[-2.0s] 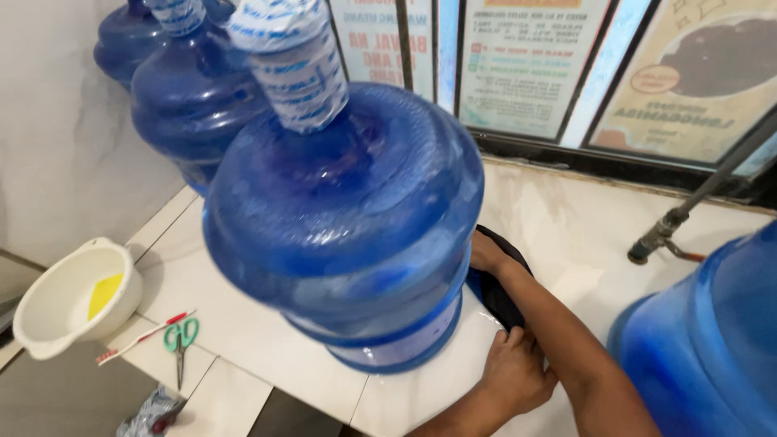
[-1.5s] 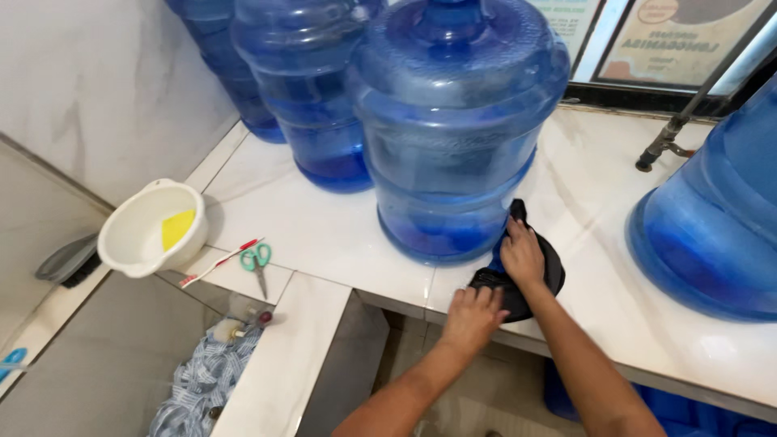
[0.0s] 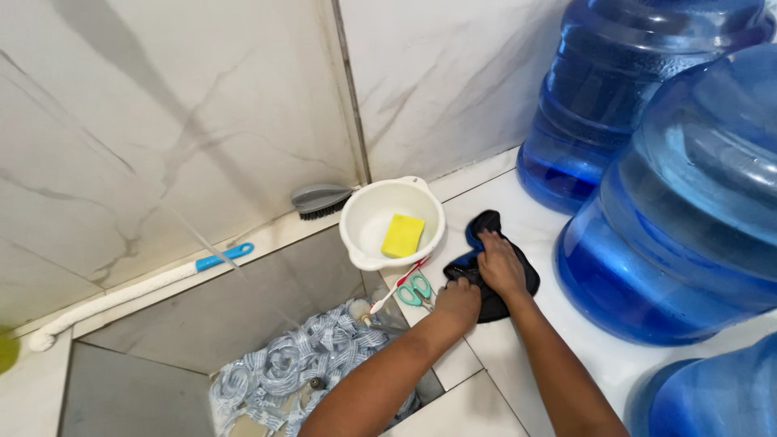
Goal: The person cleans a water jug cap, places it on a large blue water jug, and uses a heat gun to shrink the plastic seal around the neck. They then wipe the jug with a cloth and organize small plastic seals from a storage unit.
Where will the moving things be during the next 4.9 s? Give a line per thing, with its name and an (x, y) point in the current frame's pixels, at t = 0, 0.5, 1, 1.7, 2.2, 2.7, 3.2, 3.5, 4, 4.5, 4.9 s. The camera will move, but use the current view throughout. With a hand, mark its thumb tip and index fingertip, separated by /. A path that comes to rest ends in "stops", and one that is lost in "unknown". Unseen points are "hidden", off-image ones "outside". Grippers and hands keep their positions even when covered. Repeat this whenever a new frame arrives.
black and blue cloth: (492, 273) (395, 287) (432, 325) (500, 398) outside outside outside outside outside (546, 336) (508, 240)
left hand: (471, 307)/(472, 296) (355, 271)/(378, 263) (282, 308)/(308, 307) (489, 378)/(487, 342) outside outside outside outside (464, 377)/(470, 369) (458, 319)/(431, 276) (440, 314)/(428, 290)
right hand: (480, 253)/(479, 231) (417, 259)/(416, 249) (253, 317)/(272, 337) (540, 406)/(560, 402) outside outside outside outside (541, 410)/(554, 383) (499, 294)/(519, 275) (464, 230)/(466, 209)

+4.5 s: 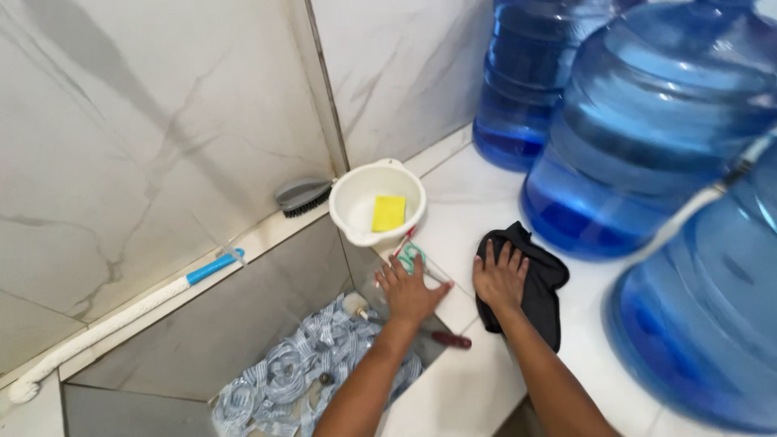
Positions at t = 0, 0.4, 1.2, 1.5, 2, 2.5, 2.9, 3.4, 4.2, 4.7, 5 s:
black and blue cloth: (524, 285) (476, 210) (463, 214) (471, 260) (443, 308) (284, 286) (286, 279) (308, 279) (583, 343) outside outside
green-handled scissors: (410, 257) (415, 258) (427, 272) (409, 271) (471, 231) stops
red and white toothbrush: (402, 244) (392, 264) (424, 258) (406, 258) (473, 225) stops
left hand: (448, 286)/(416, 253) (431, 285)/(415, 265) (411, 292)/(412, 282) (398, 293)/(399, 275) (458, 242)/(451, 224) (268, 280)/(306, 277) (305, 262)/(306, 261) (349, 316)/(340, 316) (554, 310)/(556, 311) outside (666, 360)/(672, 337)
right hand: (478, 257)/(492, 238) (436, 207)/(434, 189) (428, 217)/(426, 198) (432, 260)/(430, 242) (388, 322)/(375, 308) (254, 251)/(262, 252) (259, 255)/(244, 243) (279, 264)/(297, 279) (615, 354)/(615, 351) outside outside

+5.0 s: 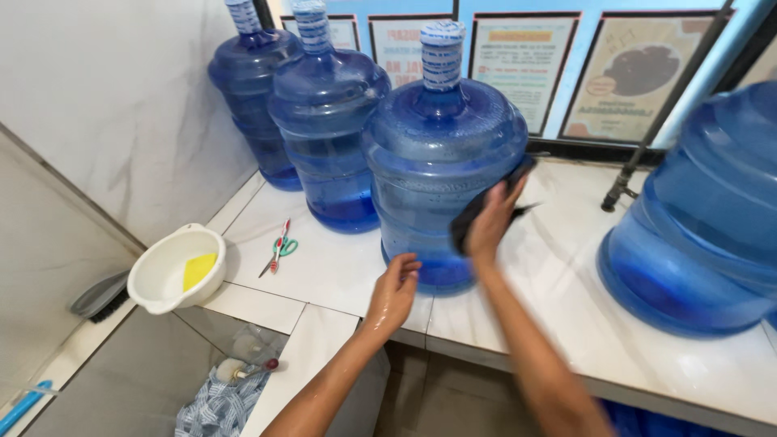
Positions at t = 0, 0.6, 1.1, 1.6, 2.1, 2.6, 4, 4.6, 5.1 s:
black and blue cloth: (488, 209) (517, 200) (579, 267) outside outside outside (561, 278) (508, 240) (474, 317)
left hand: (412, 275)/(413, 259) (388, 296)/(380, 273) (533, 269)/(529, 266) (639, 324)/(640, 307) (693, 383)/(707, 380) (748, 389)/(758, 377) (545, 332)/(551, 309) (524, 295)/(510, 270) (464, 350)/(458, 341)
right hand: (492, 190)/(525, 173) (509, 191)/(509, 180) (577, 271)/(568, 261) outside outside outside (532, 274)/(558, 269) (456, 224)/(448, 220) (473, 338)/(488, 317)

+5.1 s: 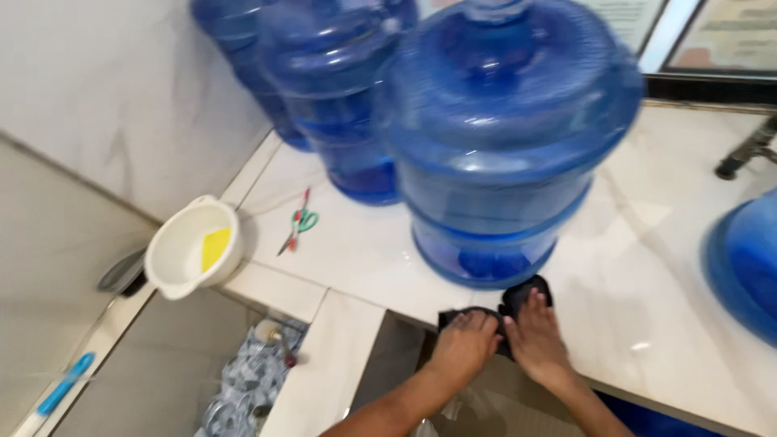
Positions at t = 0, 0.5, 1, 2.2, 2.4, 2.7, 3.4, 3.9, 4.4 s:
black and blue cloth: (504, 313) (342, 271) (340, 279) stops
sealed blue water jug: (747, 261) (747, 261) (747, 261) outside (745, 177) (675, 111) outside stops
left hand: (492, 337)/(486, 326) (342, 290)/(336, 291) (627, 267)/(620, 252) (634, 285)/(606, 244) (591, 235)/(572, 204) (585, 210)/(541, 193) (560, 134)/(523, 130) outside outside
right hand: (505, 316)/(526, 292) (343, 270)/(351, 239) outside outside outside/(763, 239) (732, 179)/(714, 162) (701, 170)/(694, 153) outside outside

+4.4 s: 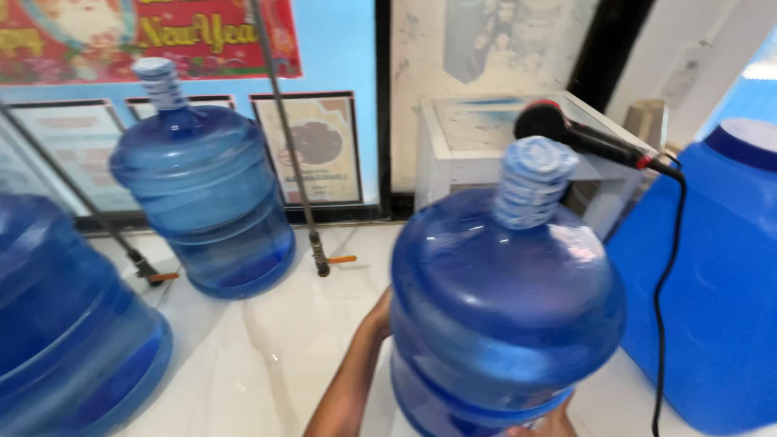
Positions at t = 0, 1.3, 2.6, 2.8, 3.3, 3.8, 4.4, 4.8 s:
black and blue cloth: outside outside outside outside outside outside (533, 433) (558, 375)
sealed blue water jug: (500, 310) (213, 288) stops
left hand: (410, 270)/(421, 271) (188, 397)/(179, 377) outside outside outside (269, 417)/(253, 415) outside/(484, 427) outside/(526, 420)
right hand: (503, 398)/(553, 340) (253, 387)/(304, 334) outside outside outside (377, 394)/(379, 386) (536, 377)/(570, 381) (552, 342)/(576, 334)

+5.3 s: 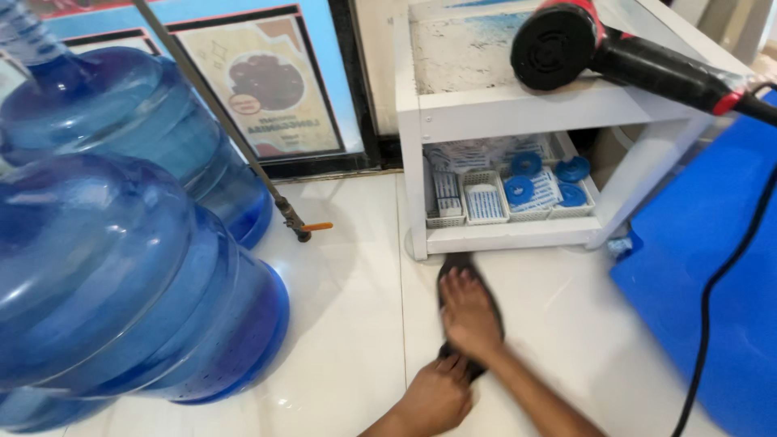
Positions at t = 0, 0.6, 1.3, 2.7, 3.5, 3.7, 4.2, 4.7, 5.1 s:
black and blue cloth: (467, 310) (343, 236) (293, 416) (257, 396) stops
left hand: (467, 393)/(461, 374) (386, 294)/(379, 283) outside (479, 256)/(475, 240) (478, 257)/(465, 229) (470, 266)/(457, 239) (489, 266)/(477, 239) (488, 258)/(477, 237) (492, 243)/(486, 226)
right hand: (442, 302)/(444, 271) (329, 223)/(321, 205) (312, 405)/(296, 385) (502, 187)/(497, 166) (536, 110)/(540, 97) (539, 116)/(543, 103) (543, 140)/(545, 131) (544, 121)/(546, 110) (557, 187)/(557, 185)

